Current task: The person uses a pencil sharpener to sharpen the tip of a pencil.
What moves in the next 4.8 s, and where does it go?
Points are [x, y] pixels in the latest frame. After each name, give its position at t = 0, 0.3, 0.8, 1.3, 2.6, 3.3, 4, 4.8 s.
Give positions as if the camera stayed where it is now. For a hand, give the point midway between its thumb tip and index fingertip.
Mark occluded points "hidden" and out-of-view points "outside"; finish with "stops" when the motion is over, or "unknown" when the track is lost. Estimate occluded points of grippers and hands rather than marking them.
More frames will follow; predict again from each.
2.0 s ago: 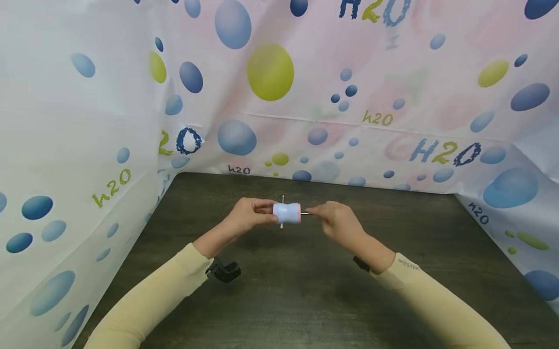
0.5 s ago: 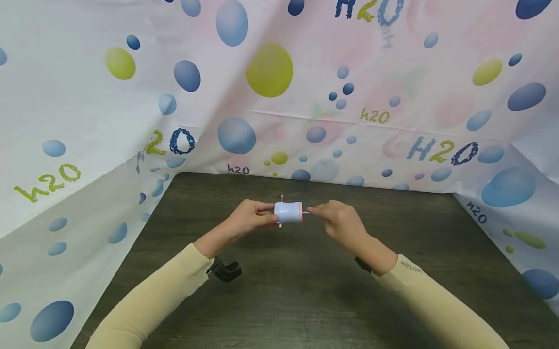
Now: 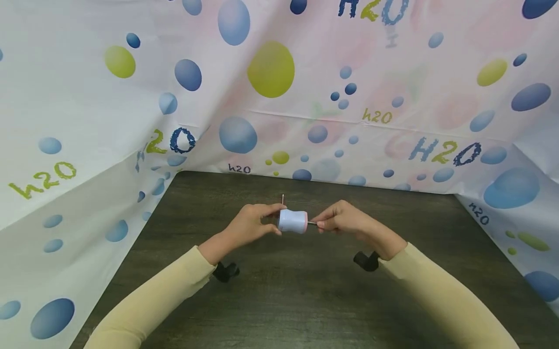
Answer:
light blue pencil sharpener with pink end: [293, 221] [292, 219] [291, 216] [290, 211] [291, 215] [291, 219] [287, 215] [295, 210]
black pencil: [317, 224] [317, 220] [312, 215] [312, 212] [312, 216] [314, 222] [308, 216] [318, 215]
left hand: [284, 221] [283, 220] [281, 213] [280, 209] [281, 217] [283, 220] [277, 214] [288, 205]
right hand: [314, 224] [314, 222] [317, 212] [312, 213] [321, 217] [311, 222] [315, 215] [315, 216]

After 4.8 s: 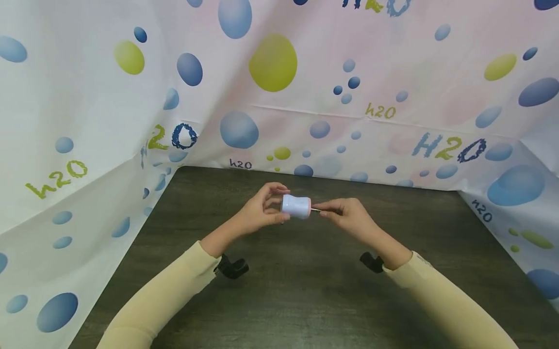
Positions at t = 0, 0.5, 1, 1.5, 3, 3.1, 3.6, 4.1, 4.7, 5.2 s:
light blue pencil sharpener with pink end: [296, 207] [292, 206] [295, 220] [294, 210] [295, 212] [295, 212] [294, 216] [295, 221] stops
black pencil: [320, 211] [313, 208] [319, 222] [314, 209] [315, 213] [316, 215] [318, 221] [317, 219] [318, 226] [319, 225]
left hand: [289, 202] [285, 209] [284, 219] [282, 208] [285, 213] [286, 214] [286, 215] [286, 222] stops
right hand: [316, 213] [321, 206] [314, 222] [319, 209] [318, 214] [314, 216] [314, 221] [320, 218] [314, 226] [315, 227]

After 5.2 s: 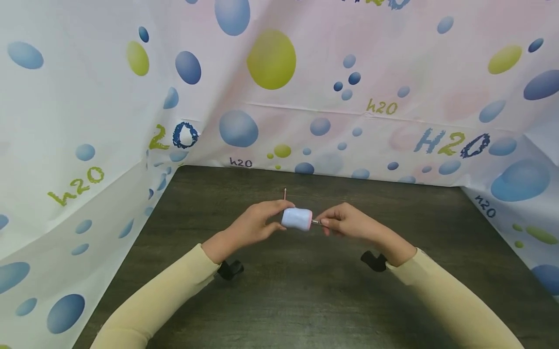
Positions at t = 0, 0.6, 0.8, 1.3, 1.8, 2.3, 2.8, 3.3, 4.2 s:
light blue pencil sharpener with pink end: [297, 219] [282, 206] [280, 202] [272, 198] [264, 195] [259, 195] [256, 194] [253, 192] [251, 194]
black pencil: [321, 223] [328, 215] [329, 215] [333, 210] [336, 203] [338, 199] [335, 191] [327, 189] [318, 197]
left hand: [289, 219] [273, 207] [272, 203] [265, 200] [257, 199] [252, 200] [248, 197] stops
right hand: [317, 224] [327, 217] [327, 216] [327, 209] [331, 200] [333, 195] [330, 186] [325, 182] [318, 193]

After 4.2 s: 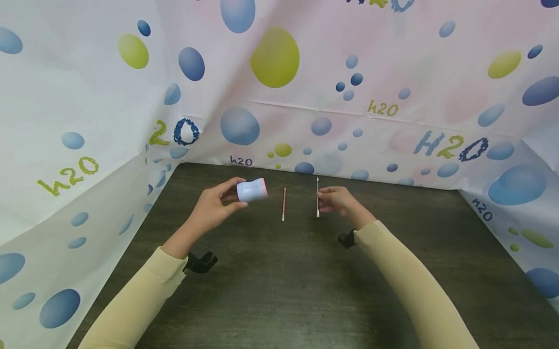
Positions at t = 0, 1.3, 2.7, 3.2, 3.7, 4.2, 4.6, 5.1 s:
right hand: [318, 193] [317, 204] [316, 206] [316, 206] [316, 206] [317, 205] [318, 202] [324, 202]

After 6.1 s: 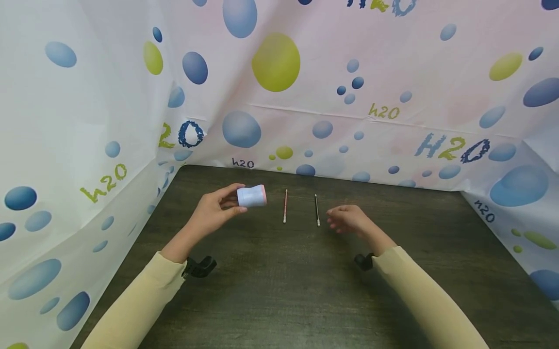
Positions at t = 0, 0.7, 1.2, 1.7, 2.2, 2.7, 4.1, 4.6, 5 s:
right hand: [329, 214] [309, 216] [294, 215] [289, 211] [288, 208] [285, 209] [290, 206] [289, 203] [286, 203]

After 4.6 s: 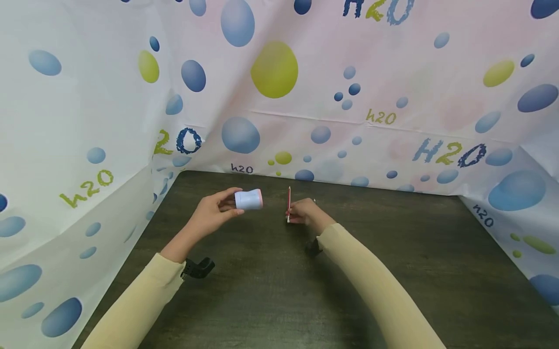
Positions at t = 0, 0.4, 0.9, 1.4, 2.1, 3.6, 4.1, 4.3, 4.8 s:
light blue pencil sharpener with pink end: [248, 200] [245, 199] [245, 200] [245, 200] [245, 203] [258, 207] [262, 208] [264, 208] [269, 215]
red pencil: [289, 205] [285, 204] [283, 206] [283, 205] [292, 208] [309, 217] [307, 221] [306, 223] [303, 224]
left hand: [241, 201] [236, 201] [237, 201] [237, 202] [238, 203] [252, 206] [254, 207] [255, 208] [261, 213]
right hand: [288, 209] [285, 209] [283, 210] [282, 211] [293, 214] [315, 223] [312, 227] stops

